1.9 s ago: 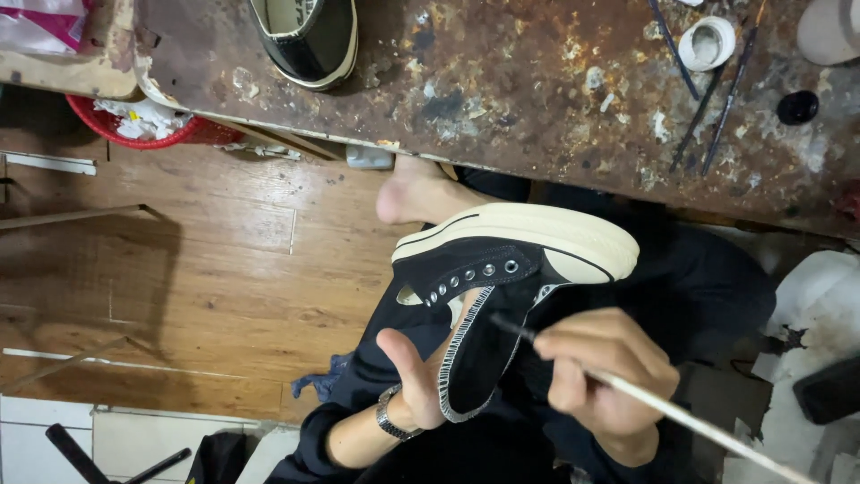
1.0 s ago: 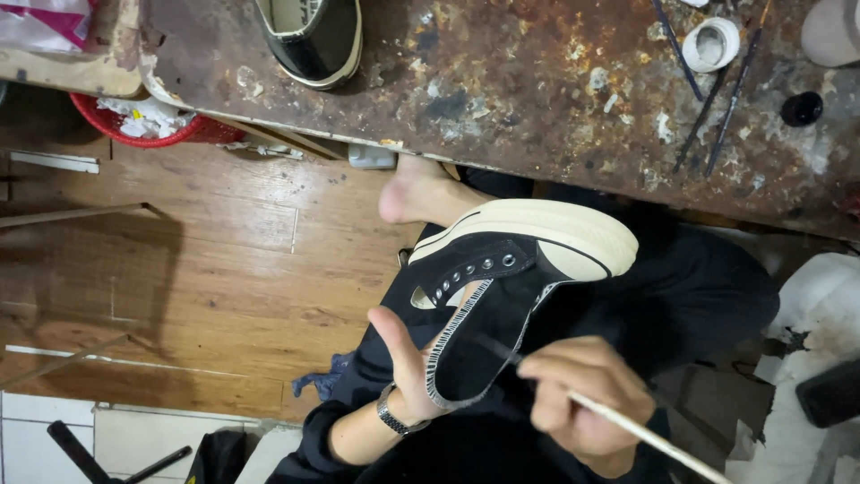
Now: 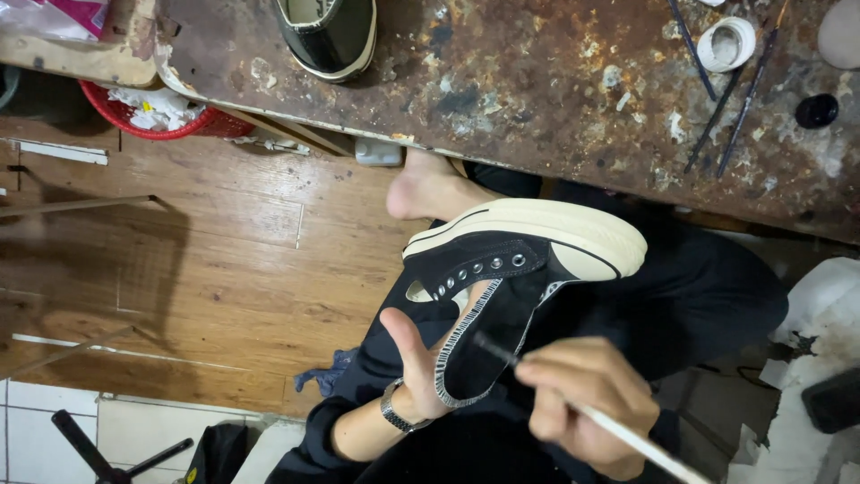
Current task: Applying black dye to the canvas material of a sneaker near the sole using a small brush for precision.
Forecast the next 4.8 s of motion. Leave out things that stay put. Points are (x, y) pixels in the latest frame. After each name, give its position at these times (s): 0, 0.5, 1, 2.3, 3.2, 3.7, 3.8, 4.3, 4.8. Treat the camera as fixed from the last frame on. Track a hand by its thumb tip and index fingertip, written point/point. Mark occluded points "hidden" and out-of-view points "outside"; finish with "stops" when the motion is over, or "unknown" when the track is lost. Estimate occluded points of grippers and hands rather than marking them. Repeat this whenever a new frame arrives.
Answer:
black canvas sneaker with cream sole: (513, 272) (509, 269) (499, 270) (490, 263) (489, 264) (488, 279) (488, 285) (484, 317) (571, 394)
paintbrush with long pale handle: (602, 418) (667, 388) (633, 403) (560, 443) (661, 406) (682, 352) (651, 343) (603, 376) hidden
left hand: (387, 320)/(505, 274) (370, 284)/(487, 255) (366, 284)/(491, 254) (357, 286)/(470, 243) (360, 285)/(478, 253) (386, 185)/(497, 253) (404, 181)/(481, 268) (433, 194)/(438, 280) (531, 244)/(526, 376)
right hand: (534, 386)/(520, 377) (557, 352)/(545, 343) (544, 353)/(532, 343) (513, 414)/(497, 385) (584, 358)/(567, 370) (641, 372)/(698, 295) (584, 377)/(660, 282) (532, 409)/(602, 330) (615, 455)/(725, 402)

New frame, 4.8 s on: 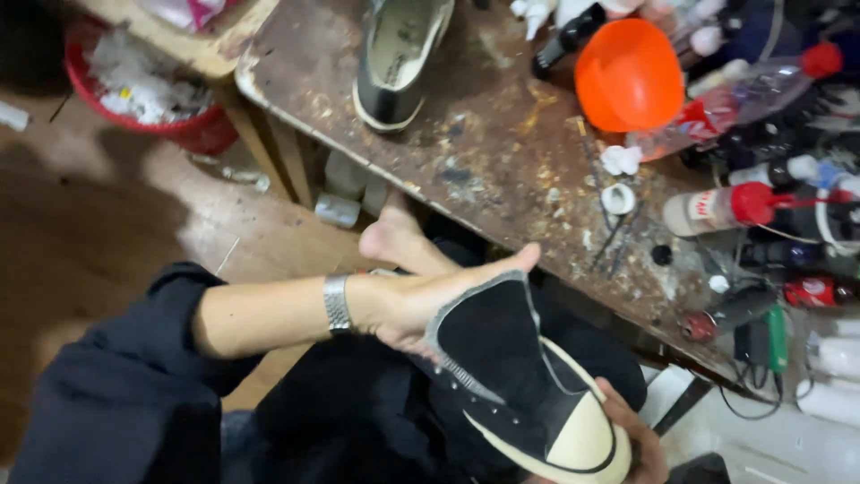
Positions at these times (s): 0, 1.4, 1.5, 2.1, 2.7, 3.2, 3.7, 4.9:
black canvas sneaker with cream sole: (521, 383) (574, 196) (573, 196) (566, 189) (538, 195) (530, 196) (538, 192) (553, 347)
paintbrush with long pale handle: hidden (578, 295) (578, 295) (576, 294) (584, 291) (570, 297) (596, 297) (654, 435)
left hand: (528, 249)/(499, 354) (642, 146)/(630, 139) (629, 149)/(617, 149) (592, 135)/(590, 150) (505, 130)/(556, 169) (537, 189)/(534, 176) (546, 153)/(568, 153) (503, 332)/(504, 318)
right hand: (540, 451)/(616, 412) (525, 268)/(602, 270) (523, 267)/(598, 268) (518, 265)/(594, 265) (523, 269)/(597, 264) (517, 267)/(588, 264) (532, 278)/(609, 267) (546, 436)/(632, 420)

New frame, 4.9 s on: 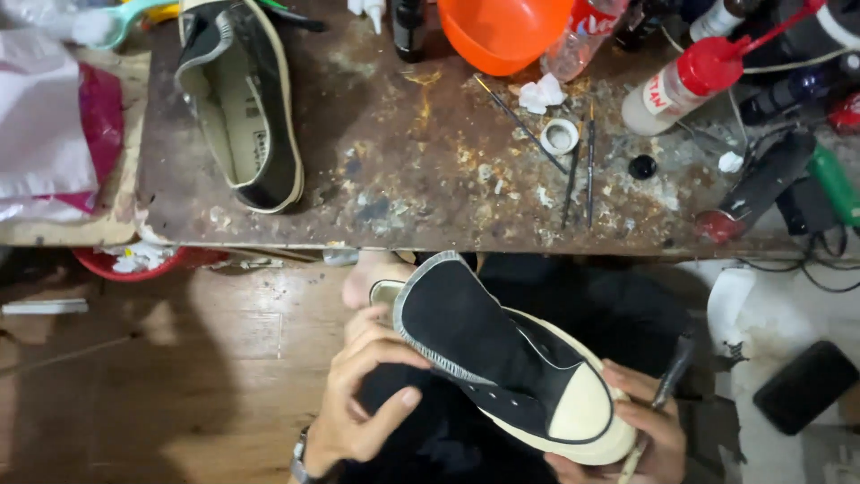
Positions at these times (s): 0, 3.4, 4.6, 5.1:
black canvas sneaker with cream sole: (500, 363) (428, 345) stops
paintbrush with long pale handle: (654, 410) (733, 182) (564, 354) (565, 361)
left hand: (418, 388)/(424, 364) (363, 405)/(372, 367) (463, 410)/(380, 386) (433, 406)/(390, 391)
right hand: (542, 448)/(621, 404) (697, 168)/(690, 169) (504, 348)/(508, 352) (502, 347)/(503, 349)

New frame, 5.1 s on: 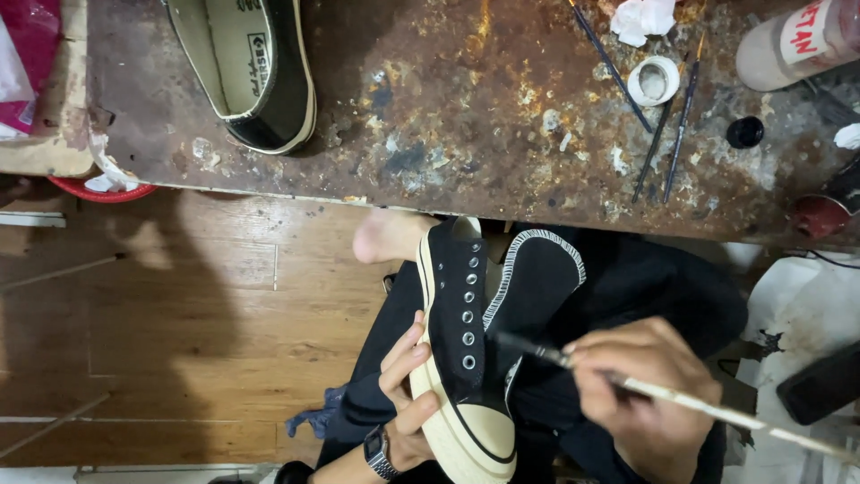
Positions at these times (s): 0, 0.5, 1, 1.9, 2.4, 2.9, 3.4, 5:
black canvas sneaker with cream sole: (477, 343) (478, 344) (476, 343) (474, 342) (475, 344) (474, 344) (473, 344) (446, 339)
paintbrush with long pale handle: (665, 394) (665, 386) (662, 390) (666, 412) (639, 432) (671, 402) (678, 389) outside
left hand: (476, 408)/(432, 397) (475, 405)/(436, 399) (478, 408)/(430, 397) (466, 408)/(421, 396) (468, 405)/(424, 397) (465, 402)/(423, 396) (466, 399)/(421, 396) (381, 420)/(374, 423)
right hand: (577, 359)/(577, 362) (576, 347)/(579, 353) (574, 355)/(572, 365) (573, 379)/(572, 387) (552, 403)/(550, 395) (580, 352)/(573, 362) (590, 345)/(589, 357) outside

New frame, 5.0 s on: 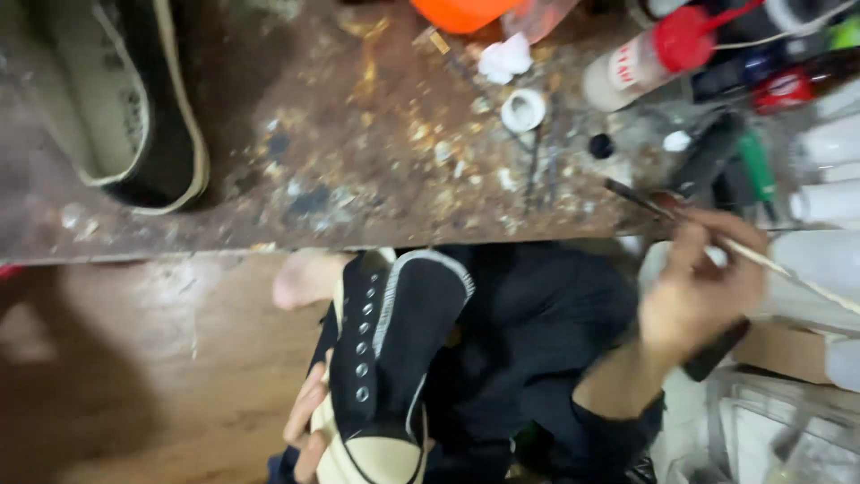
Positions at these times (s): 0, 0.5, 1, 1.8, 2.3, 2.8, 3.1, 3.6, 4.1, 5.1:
paintbrush with long pale handle: (726, 242) (696, 144) (707, 158) (564, 338) (562, 368) (555, 370) (560, 348) (577, 328) stops
right hand: (696, 226)/(699, 224) (653, 144)/(659, 144) (674, 154)/(671, 150) (492, 348)/(496, 353) (482, 371)/(484, 384) (476, 380)/(475, 389) (480, 370)/(481, 372) (497, 339)/(497, 343) (490, 324)/(490, 331) (499, 320)/(495, 324)

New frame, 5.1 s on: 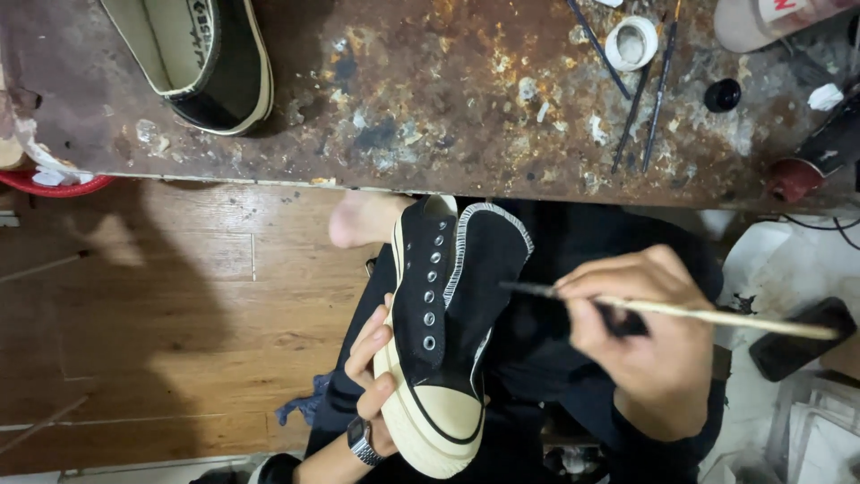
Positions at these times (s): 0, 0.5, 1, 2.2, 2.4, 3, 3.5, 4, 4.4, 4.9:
black canvas sneaker with cream sole: (442, 328) (441, 327) (441, 328) (440, 330) (436, 329) (433, 327) (430, 326) (371, 294) (414, 317) (435, 310)
paintbrush with long pale handle: (665, 309) (672, 303) (645, 321) (614, 348) (618, 357) (604, 357) (675, 340) (713, 367) (622, 363) (629, 338)
left hand: (483, 400)/(387, 381) (484, 397)/(385, 379) (484, 397)/(385, 380) (480, 402)/(386, 381) (480, 400)/(380, 379) (482, 403)/(375, 378) (482, 396)/(372, 374) (334, 366)/(331, 300) (362, 302)/(394, 265) (401, 284)/(407, 242)
right hand: (569, 288)/(565, 293) (580, 293)/(577, 296) (551, 299)/(554, 300) (520, 331)/(522, 335) (532, 334)/(531, 344) (534, 336)/(532, 337) (626, 298)/(622, 324) (706, 359)/(698, 354) (608, 362)/(614, 346) (618, 367)/(623, 339)

